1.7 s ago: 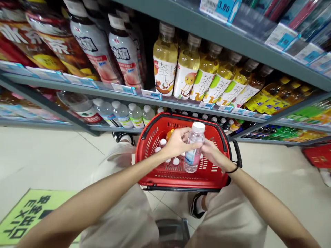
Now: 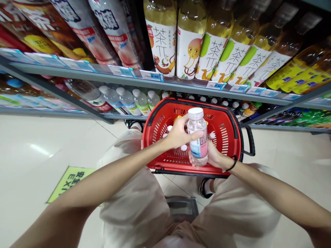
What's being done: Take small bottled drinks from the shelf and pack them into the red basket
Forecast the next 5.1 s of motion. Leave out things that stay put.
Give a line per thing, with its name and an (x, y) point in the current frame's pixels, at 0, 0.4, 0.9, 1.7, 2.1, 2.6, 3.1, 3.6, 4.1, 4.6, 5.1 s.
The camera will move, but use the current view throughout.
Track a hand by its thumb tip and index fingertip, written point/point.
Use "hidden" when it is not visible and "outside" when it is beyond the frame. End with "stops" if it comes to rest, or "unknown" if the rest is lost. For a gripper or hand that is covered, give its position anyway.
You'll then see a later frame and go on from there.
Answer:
left hand: (205, 136)/(200, 124) (205, 133)/(201, 126) (205, 137)/(202, 128) (205, 140)/(201, 131) (204, 138)/(200, 131) (204, 139)/(200, 130) (204, 138)/(200, 131) (205, 139)/(201, 128) (204, 138)/(200, 129) (204, 136)/(197, 132) (202, 132)/(199, 125)
right hand: (198, 137)/(185, 151) (198, 137)/(188, 153) (194, 141)/(184, 153) (196, 137)/(185, 148) (194, 136)/(184, 149) (194, 138)/(186, 154) (194, 138)/(185, 154) (194, 139)/(189, 160) (194, 138)/(187, 160) (197, 135)/(185, 147) (202, 133)/(194, 137)

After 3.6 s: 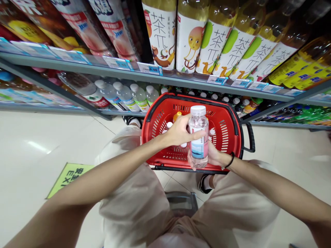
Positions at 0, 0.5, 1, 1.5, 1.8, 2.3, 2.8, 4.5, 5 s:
clear bottle with pink and blue label: (199, 137) (198, 137) (197, 133) (196, 128) (195, 123) (198, 122) (206, 133) hidden hidden
left hand: (206, 134)/(201, 124) (205, 134)/(201, 125) (205, 131)/(197, 128) (203, 128)/(199, 120) (202, 122)/(196, 116) (197, 109)/(196, 110) (207, 126)/(200, 123) (191, 143)/(193, 143) (186, 141)/(186, 138)
right hand: (195, 135)/(190, 157) (194, 134)/(187, 157) (197, 131)/(185, 143) (202, 130)/(194, 133) (202, 128)/(196, 132) (200, 123)/(192, 131) (205, 132)/(210, 134) (219, 128)/(220, 133) unknown

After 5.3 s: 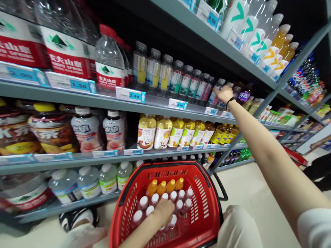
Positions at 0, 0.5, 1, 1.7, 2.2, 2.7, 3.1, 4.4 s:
clear bottle with pink and blue label: (223, 94) (214, 91) (214, 88) (185, 186) (185, 184) (185, 185) (185, 186) (184, 188)
left hand: (170, 217)/(170, 211) (167, 224)/(167, 217) (167, 222)/(165, 216) (192, 214)/(187, 194) (191, 210)/(187, 201) (190, 210)/(184, 200) (190, 211)/(185, 201) (189, 219)/(184, 212)
right hand: (214, 89)/(223, 88) (212, 90)/(216, 91) (212, 88)/(220, 79) (183, 185)/(184, 172) (191, 184)/(187, 173) (191, 181)/(187, 175) (190, 182)/(186, 176) (188, 186)/(188, 179)

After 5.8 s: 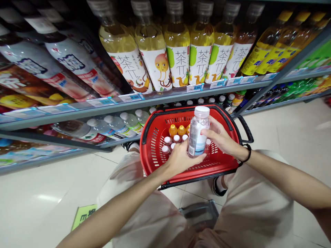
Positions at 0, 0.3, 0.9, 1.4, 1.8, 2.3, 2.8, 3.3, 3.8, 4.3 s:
left hand: (204, 155)/(198, 146) (203, 155)/(197, 147) (205, 156)/(201, 147) (205, 155)/(202, 147) (205, 155)/(201, 148) (208, 159)/(202, 150) (207, 154)/(201, 139) (197, 144)/(198, 138) (193, 138)/(205, 147) (197, 140)/(201, 143)
right hand: (200, 131)/(199, 123) (200, 131)/(200, 123) (198, 126)/(197, 123) (197, 126)/(197, 124) (196, 134)/(197, 124) (193, 141)/(197, 127) (193, 137)/(204, 126) (205, 119)/(202, 123) (204, 116)/(202, 122) (208, 109)/(202, 119)

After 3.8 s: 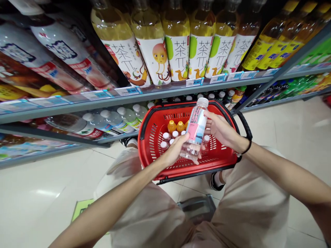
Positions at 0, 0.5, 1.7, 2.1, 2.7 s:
clear bottle with pink and blue label: (196, 128) (198, 127) (196, 126) (195, 119) (196, 123)
left hand: (192, 133)/(203, 143) (196, 135)/(200, 139) (196, 147)/(185, 129) (170, 119)/(180, 125) (176, 127)/(184, 137)
right hand: (203, 111)/(201, 117) (208, 104)/(201, 114) unknown

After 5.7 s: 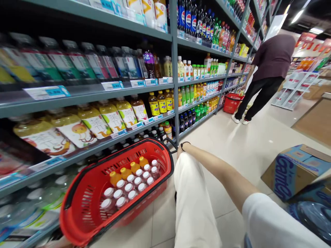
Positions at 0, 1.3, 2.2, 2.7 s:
red shopping basket: hidden (124, 188) (118, 178) (118, 178)

